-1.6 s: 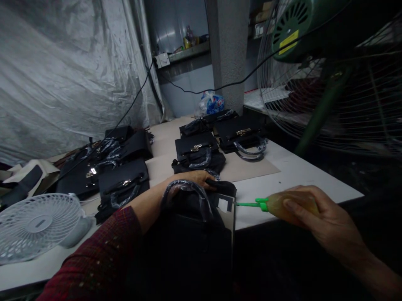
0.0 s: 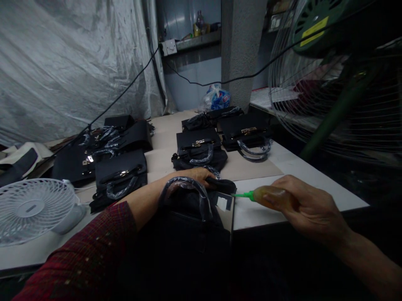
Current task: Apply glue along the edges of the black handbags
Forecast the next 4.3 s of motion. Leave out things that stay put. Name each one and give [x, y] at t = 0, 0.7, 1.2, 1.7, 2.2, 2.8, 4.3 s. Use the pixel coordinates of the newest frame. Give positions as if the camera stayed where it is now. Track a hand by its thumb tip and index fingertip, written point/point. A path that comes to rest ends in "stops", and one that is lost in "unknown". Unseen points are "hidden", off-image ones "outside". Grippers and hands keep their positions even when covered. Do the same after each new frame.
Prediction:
black handbag with plastic-wrapped handles: [192, 234] [191, 234] [192, 235] [191, 238] [192, 238] [189, 239] [196, 186]
glue bottle with green nozzle: [273, 197] [273, 193] [278, 208] [277, 205] [278, 220] [280, 229] [349, 226]
left hand: [213, 189]/[215, 191] [212, 190]/[217, 191] [212, 189]/[214, 191] [213, 189]/[215, 191] [212, 189]/[216, 191] [212, 188]/[214, 190] [212, 149]/[215, 146]
right hand: [269, 196]/[270, 196] [270, 189]/[273, 192] [270, 204]/[270, 203] [274, 205]/[271, 201] [274, 215]/[268, 213] [279, 232]/[272, 230] [331, 222]/[336, 215]

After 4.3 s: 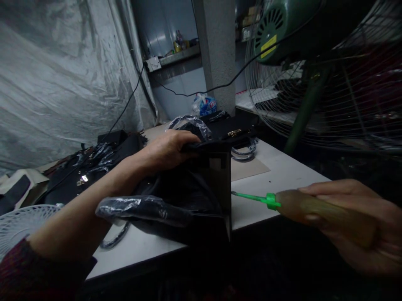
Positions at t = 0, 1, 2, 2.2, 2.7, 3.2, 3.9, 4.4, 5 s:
black handbag with plastic-wrapped handles: [185, 194] [188, 202] [194, 211] [194, 211] [195, 204] [192, 204] [194, 215] [196, 220] [197, 226]
glue bottle with green nozzle: [317, 213] [264, 196] [261, 191] [260, 188] [259, 189] [257, 187] [261, 189] [262, 192] [267, 197]
left hand: [196, 156]/[199, 153] [189, 169]/[203, 162] [192, 175]/[203, 168] [192, 175]/[202, 168] [190, 170]/[199, 164] [189, 173]/[198, 165] [192, 174]/[201, 171] [193, 177]/[202, 172] [194, 183]/[204, 177]
right hand: [303, 212]/[307, 204] [263, 194]/[259, 196] [259, 192]/[256, 194] [258, 190]/[255, 190] [256, 189]/[255, 189] [252, 186]/[256, 186] [251, 185]/[259, 186] [254, 189]/[261, 189] [260, 194]/[264, 194]

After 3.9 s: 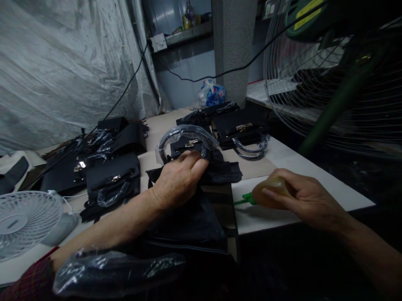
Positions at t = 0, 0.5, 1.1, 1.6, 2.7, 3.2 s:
black handbag with plastic-wrapped handles: [192, 217] [193, 225] [194, 235] [193, 240] [191, 252] [191, 253]
glue bottle with green nozzle: [271, 194] [272, 197] [278, 205] [281, 215] [289, 226] [297, 239]
left hand: [192, 171]/[202, 167] [193, 175]/[205, 170] [194, 183]/[207, 177] [192, 189]/[204, 183] [193, 204]/[202, 197] [195, 204]/[204, 198]
right hand: [260, 189]/[268, 190] [263, 193]/[269, 193] [270, 201]/[273, 200] [271, 210]/[272, 208] [284, 225]/[284, 224] [290, 229]/[291, 227]

